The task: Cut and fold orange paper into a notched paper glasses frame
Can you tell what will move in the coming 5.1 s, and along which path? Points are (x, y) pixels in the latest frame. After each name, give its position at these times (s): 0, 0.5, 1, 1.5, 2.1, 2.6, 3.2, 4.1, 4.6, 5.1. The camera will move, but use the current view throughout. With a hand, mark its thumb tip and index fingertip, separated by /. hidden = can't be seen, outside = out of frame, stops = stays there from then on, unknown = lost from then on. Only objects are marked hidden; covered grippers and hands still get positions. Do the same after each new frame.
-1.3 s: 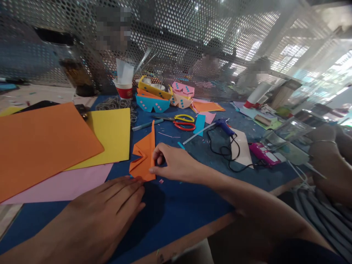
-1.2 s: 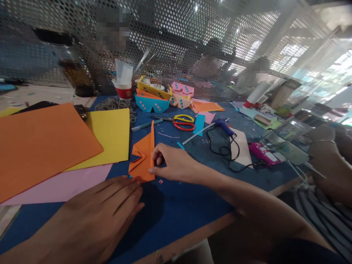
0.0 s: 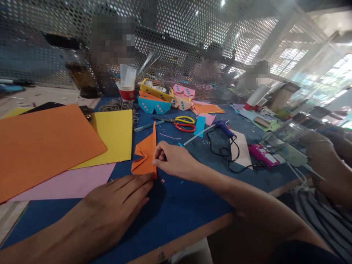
folded orange paper glasses frame: (146, 156) (147, 156) (147, 155) (151, 151) (151, 153) (151, 154) (152, 154) (152, 155) (151, 127) (138, 147)
left hand: (142, 201)/(156, 185) (145, 198)/(157, 187) (141, 191)/(157, 183) (142, 182)/(155, 181) (135, 178)/(148, 176) (129, 176)/(147, 174) (128, 175)/(148, 172) (136, 169)/(147, 166) (137, 166)/(142, 165) (143, 156)/(135, 165)
right hand: (153, 162)/(157, 158) (153, 157)/(157, 155) (156, 147)/(160, 146) (167, 139)/(159, 138) (170, 140)/(160, 139) (173, 143)/(161, 142) (168, 143)/(168, 145) (164, 154)/(165, 153) (165, 137)/(167, 141) (159, 145)/(161, 143)

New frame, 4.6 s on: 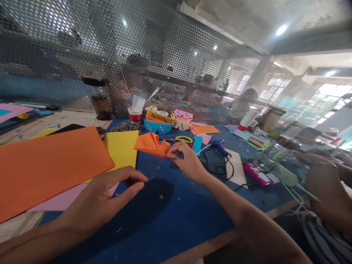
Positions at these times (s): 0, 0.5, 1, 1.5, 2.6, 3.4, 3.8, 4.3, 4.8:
folded orange paper glasses frame: (154, 146) (142, 164) (142, 161) (148, 165) (151, 170) (150, 170) (151, 170) (151, 170) (149, 168)
left hand: (141, 181)/(144, 181) (146, 172)/(137, 181) (143, 163)/(141, 165) (148, 170)/(141, 155) (132, 194)/(150, 191) (131, 194)/(150, 190) (138, 192)/(151, 191) (139, 194)/(149, 195) (141, 195)/(149, 195)
right hand: (166, 155)/(167, 158) (160, 162)/(162, 160) (160, 168)/(158, 165) (153, 186)/(150, 188) (156, 190)/(152, 192) (158, 193)/(154, 195) (150, 216)/(151, 196) (144, 226)/(155, 214) (147, 214)/(149, 212)

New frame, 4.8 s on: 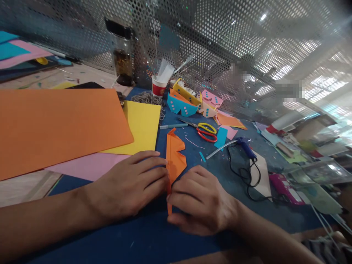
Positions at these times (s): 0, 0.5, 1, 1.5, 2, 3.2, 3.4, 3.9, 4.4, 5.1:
left hand: (165, 186)/(169, 183) (161, 174)/(168, 176) (154, 174)/(168, 176) (155, 174)/(167, 179) (164, 181)/(167, 181) (144, 169)/(161, 175) (144, 170)/(161, 175) (142, 172)/(161, 176) stops
right hand: (169, 208)/(169, 203) (174, 181)/(171, 184) (170, 188)/(168, 183) (165, 216)/(167, 219) (167, 210)/(170, 219) (174, 184)/(168, 184) (174, 185)/(167, 184) (176, 185)/(169, 185) (178, 187)/(168, 186) (170, 180)/(168, 183)

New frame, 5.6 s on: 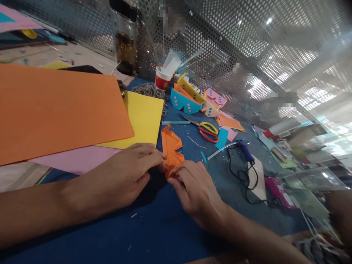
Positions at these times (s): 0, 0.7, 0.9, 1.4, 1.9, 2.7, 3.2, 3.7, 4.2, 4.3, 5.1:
left hand: (146, 167)/(159, 174) (143, 170)/(162, 176) (143, 169)/(166, 174) (143, 172)/(166, 177) (136, 174)/(163, 174) (132, 172)/(164, 174) (137, 179)/(164, 178) (130, 179)/(162, 177) (130, 176)/(161, 176) (129, 176)/(161, 176) (135, 178)/(164, 177)
right hand: (170, 176)/(172, 182) (169, 174)/(173, 179) (170, 174)/(173, 178) (166, 172)/(172, 175) (165, 172)/(171, 172) (177, 169)/(180, 168) (173, 175)/(174, 170) (173, 176)/(176, 170) (179, 177)/(177, 169) (177, 176)/(177, 170) (175, 175)/(175, 169)

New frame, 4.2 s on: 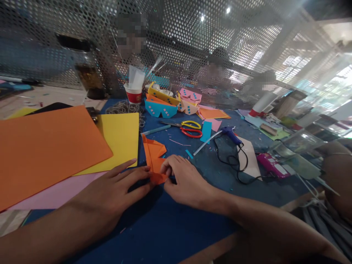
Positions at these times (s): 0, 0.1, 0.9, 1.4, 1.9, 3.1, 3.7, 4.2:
folded orange paper glasses frame: (155, 159) (155, 159) (154, 158) (154, 158) (158, 161) (159, 165) stops
left hand: (122, 194)/(152, 186) (121, 195)/(152, 185) (127, 195)/(155, 185) (129, 187)/(153, 186) (131, 183)/(157, 183) (126, 188)/(152, 184) (126, 187)/(153, 184) (129, 187)/(153, 185)
right hand: (169, 181)/(164, 174) (167, 181)/(164, 175) (165, 180)/(163, 174) (170, 179)/(164, 174) (172, 148)/(171, 147) (147, 150)/(147, 151) (145, 158)/(148, 149) (147, 147)/(149, 148)

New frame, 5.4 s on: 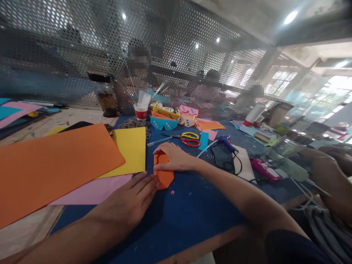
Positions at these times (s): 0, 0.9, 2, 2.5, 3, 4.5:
folded orange paper glasses frame: (163, 169) (163, 175) (152, 216) (116, 235) (101, 241) (98, 237)
left hand: (143, 200)/(160, 188) (145, 168)/(144, 165) unknown
right hand: (153, 170)/(154, 157) (156, 155)/(154, 155) (145, 162)/(147, 161) (147, 169)/(146, 169) (139, 172)/(150, 172) (148, 162)/(150, 168)

